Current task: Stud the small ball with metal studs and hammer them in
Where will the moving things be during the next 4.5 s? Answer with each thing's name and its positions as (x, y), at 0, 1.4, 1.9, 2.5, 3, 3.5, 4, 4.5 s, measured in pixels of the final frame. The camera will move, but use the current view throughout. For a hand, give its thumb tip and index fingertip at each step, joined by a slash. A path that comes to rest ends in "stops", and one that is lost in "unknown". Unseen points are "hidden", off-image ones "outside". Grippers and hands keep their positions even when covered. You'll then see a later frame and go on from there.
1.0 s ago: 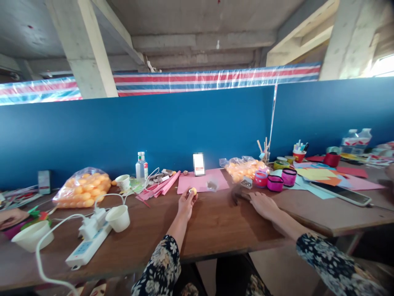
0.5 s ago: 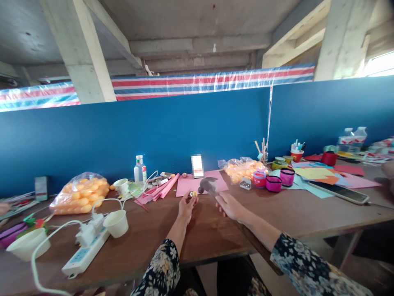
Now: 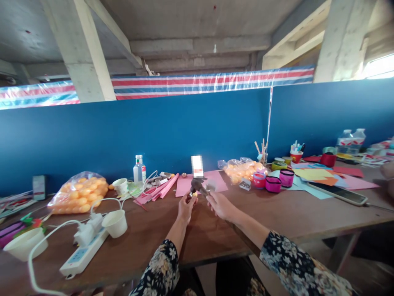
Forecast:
right hand: (208, 197)/(210, 204) (209, 193)/(210, 199) (209, 194)/(209, 200) (210, 191)/(208, 196) (210, 191)/(209, 197) (211, 191)/(211, 197) stops

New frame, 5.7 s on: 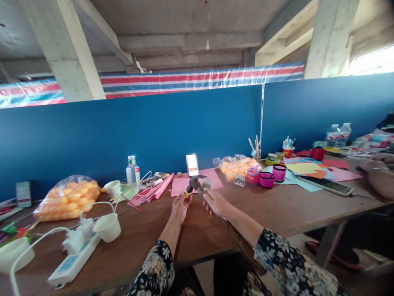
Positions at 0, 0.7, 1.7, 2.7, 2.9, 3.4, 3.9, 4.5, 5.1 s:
claw hammer with wooden handle: (225, 220) (224, 220) (224, 223) (267, 209) (271, 209) (271, 203) stops
right hand: (204, 194)/(204, 199) (204, 195)/(204, 200) (203, 194)/(204, 199) (240, 206)/(237, 201) (244, 205)/(241, 200) (250, 200)/(245, 195) unknown

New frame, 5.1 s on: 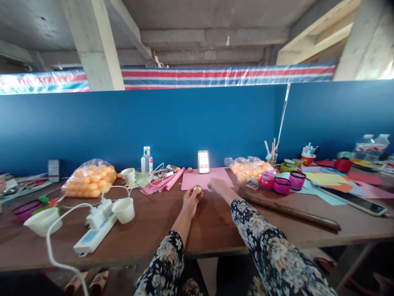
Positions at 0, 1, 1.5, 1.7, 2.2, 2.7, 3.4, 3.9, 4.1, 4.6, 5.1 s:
right hand: (211, 188)/(212, 188) (212, 188)/(212, 189) (208, 185)/(207, 187) (208, 189)/(207, 189) (207, 192)/(206, 191) (206, 192)/(205, 194) stops

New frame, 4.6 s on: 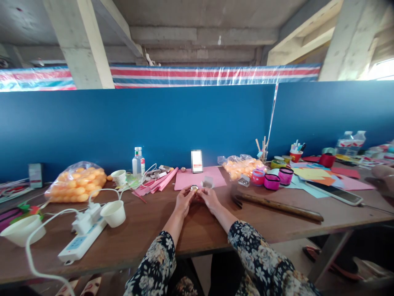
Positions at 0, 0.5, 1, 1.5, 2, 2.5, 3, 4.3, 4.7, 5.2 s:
right hand: (198, 191)/(198, 194) (197, 191)/(197, 194) (197, 190)/(196, 195) (197, 191)/(198, 194) (198, 191)/(198, 187) (199, 190)/(198, 186) (198, 191)/(196, 187) (204, 194)/(201, 194) (205, 195)/(204, 196) (202, 192)/(200, 191)

